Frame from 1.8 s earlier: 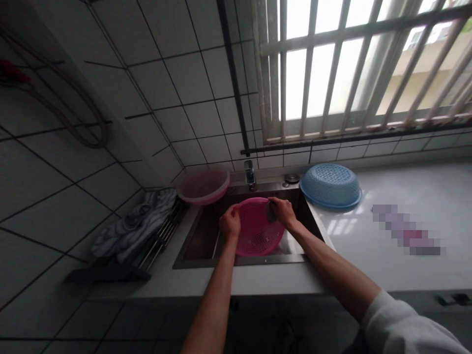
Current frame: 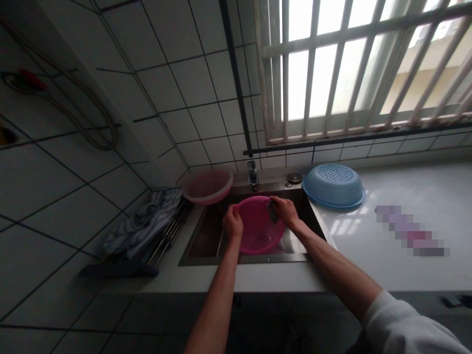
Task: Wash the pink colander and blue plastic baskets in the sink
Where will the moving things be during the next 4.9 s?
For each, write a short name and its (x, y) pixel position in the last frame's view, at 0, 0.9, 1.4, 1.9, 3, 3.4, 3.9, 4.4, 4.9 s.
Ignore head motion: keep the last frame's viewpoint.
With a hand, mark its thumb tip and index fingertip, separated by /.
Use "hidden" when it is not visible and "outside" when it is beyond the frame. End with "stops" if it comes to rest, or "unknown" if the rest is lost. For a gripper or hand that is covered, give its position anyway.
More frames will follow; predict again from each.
pink plastic colander: (259, 225) (263, 226) (262, 224) (264, 230) (264, 231) (264, 222) (265, 232) stops
green cleaning cloth: (273, 211) (275, 211) (275, 205) (268, 210) (264, 211) (277, 203) (265, 211) (265, 211) (262, 214)
left hand: (239, 209)/(241, 206) (245, 208)/(248, 204) (242, 208)/(243, 205) (249, 210)/(252, 203) (251, 210)/(255, 207) (244, 209)/(242, 200) (254, 211)/(259, 207) stops

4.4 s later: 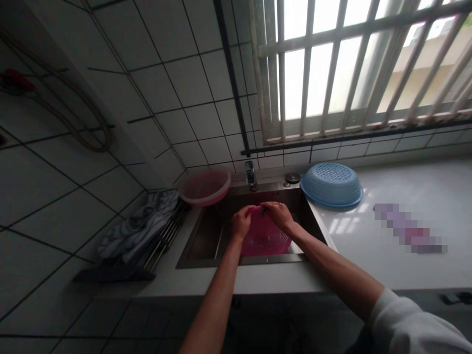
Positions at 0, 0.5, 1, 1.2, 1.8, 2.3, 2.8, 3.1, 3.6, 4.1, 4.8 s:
pink plastic colander: (265, 233) (264, 234) (264, 223) (264, 224) (261, 228) (258, 219) (262, 220) (261, 223) (257, 230) (261, 223) (262, 220)
green cleaning cloth: (263, 211) (260, 214) (277, 209) (266, 209) (277, 197) (275, 195) (268, 202) (253, 211) (252, 212) (250, 211) (263, 203)
left hand: (251, 210)/(255, 207) (252, 211)/(255, 208) (238, 206)/(237, 211) (243, 205)/(248, 218) (255, 219)/(258, 218) (248, 204)/(251, 212) (249, 201)/(250, 216) (247, 201)/(249, 215) (245, 205)/(247, 212) stops
right hand: (267, 208)/(261, 203) (266, 210)/(259, 206) (275, 204)/(271, 200) (268, 209)/(262, 206) (282, 189)/(280, 196) (274, 195)/(272, 199) (263, 211)/(261, 206) (255, 223)/(249, 215) (253, 226)/(250, 220) (254, 222)/(247, 219) (263, 210)/(258, 205)

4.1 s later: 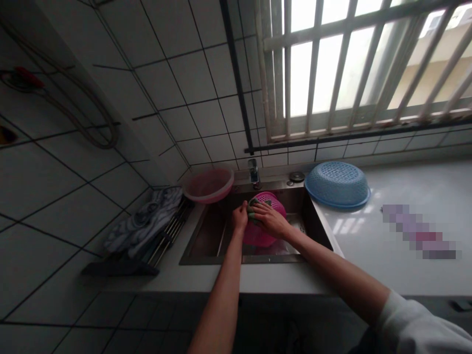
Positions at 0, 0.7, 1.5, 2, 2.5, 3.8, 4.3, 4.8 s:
green cleaning cloth: (253, 209) (267, 201) (258, 206) (260, 204) (261, 206) (260, 209) (261, 204) (261, 205)
right hand: (257, 221)/(250, 217) (267, 209)/(262, 204) (259, 217)/(254, 216) (261, 216)/(258, 215) (261, 215)/(254, 210) (262, 215)/(256, 212) stops

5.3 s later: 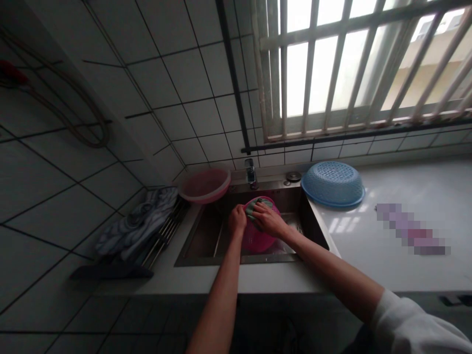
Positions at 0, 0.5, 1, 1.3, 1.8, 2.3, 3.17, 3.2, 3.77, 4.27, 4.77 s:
green cleaning cloth: (254, 208) (256, 207) (253, 208) (267, 205) (255, 209) (255, 207) (270, 204) (270, 204) (273, 204) (261, 206) (270, 205)
right hand: (253, 218)/(248, 217) (255, 221)/(251, 221) (254, 221)/(248, 221) (265, 204)/(260, 202) (257, 217)/(250, 213) (252, 224)/(248, 224) (269, 201)/(263, 199) (270, 201)/(263, 198) (272, 199)/(267, 198) (262, 213)/(255, 210) (270, 202)/(263, 200)

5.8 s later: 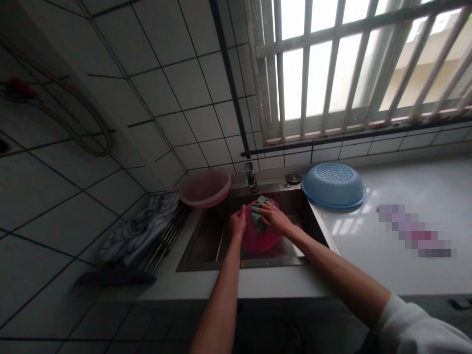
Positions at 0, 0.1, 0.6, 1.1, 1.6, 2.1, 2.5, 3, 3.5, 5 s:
green cleaning cloth: (259, 212) (266, 207) (260, 211) (264, 208) (258, 209) (264, 206) (269, 205) (257, 211) (255, 208) (270, 208)
right hand: (260, 217)/(254, 211) (267, 208)/(261, 203) (264, 216)/(256, 211) (267, 213)/(258, 208) (256, 227)/(248, 224) (266, 212)/(259, 207) (271, 206)/(263, 199) (261, 220)/(251, 215) (262, 219)/(252, 215) (272, 206)/(264, 203)

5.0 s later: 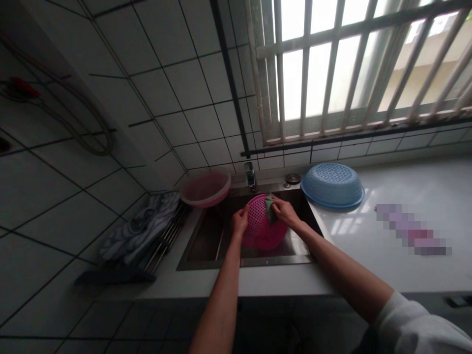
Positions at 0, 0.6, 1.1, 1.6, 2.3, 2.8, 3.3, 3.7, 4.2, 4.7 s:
green cleaning cloth: (270, 207) (260, 205) (269, 208) (271, 205) (272, 208) (255, 205) (254, 206) (258, 207) (249, 208) (260, 207)
left hand: (249, 204)/(250, 215) (247, 203)/(251, 215) (249, 204)/(252, 211) (246, 203)/(249, 218) (245, 203)/(249, 217) (233, 206)/(241, 212) (234, 205)/(243, 214) (234, 205)/(243, 215) (242, 203)/(247, 215) (248, 204)/(253, 209)
right hand: (271, 206)/(264, 202) (264, 215)/(256, 211) (271, 207)/(264, 202) (273, 204)/(265, 199) (275, 203)/(268, 199) (260, 215)/(248, 206) (266, 209)/(256, 207) (262, 215)/(255, 214) (254, 219)/(246, 210) (262, 217)/(255, 204)

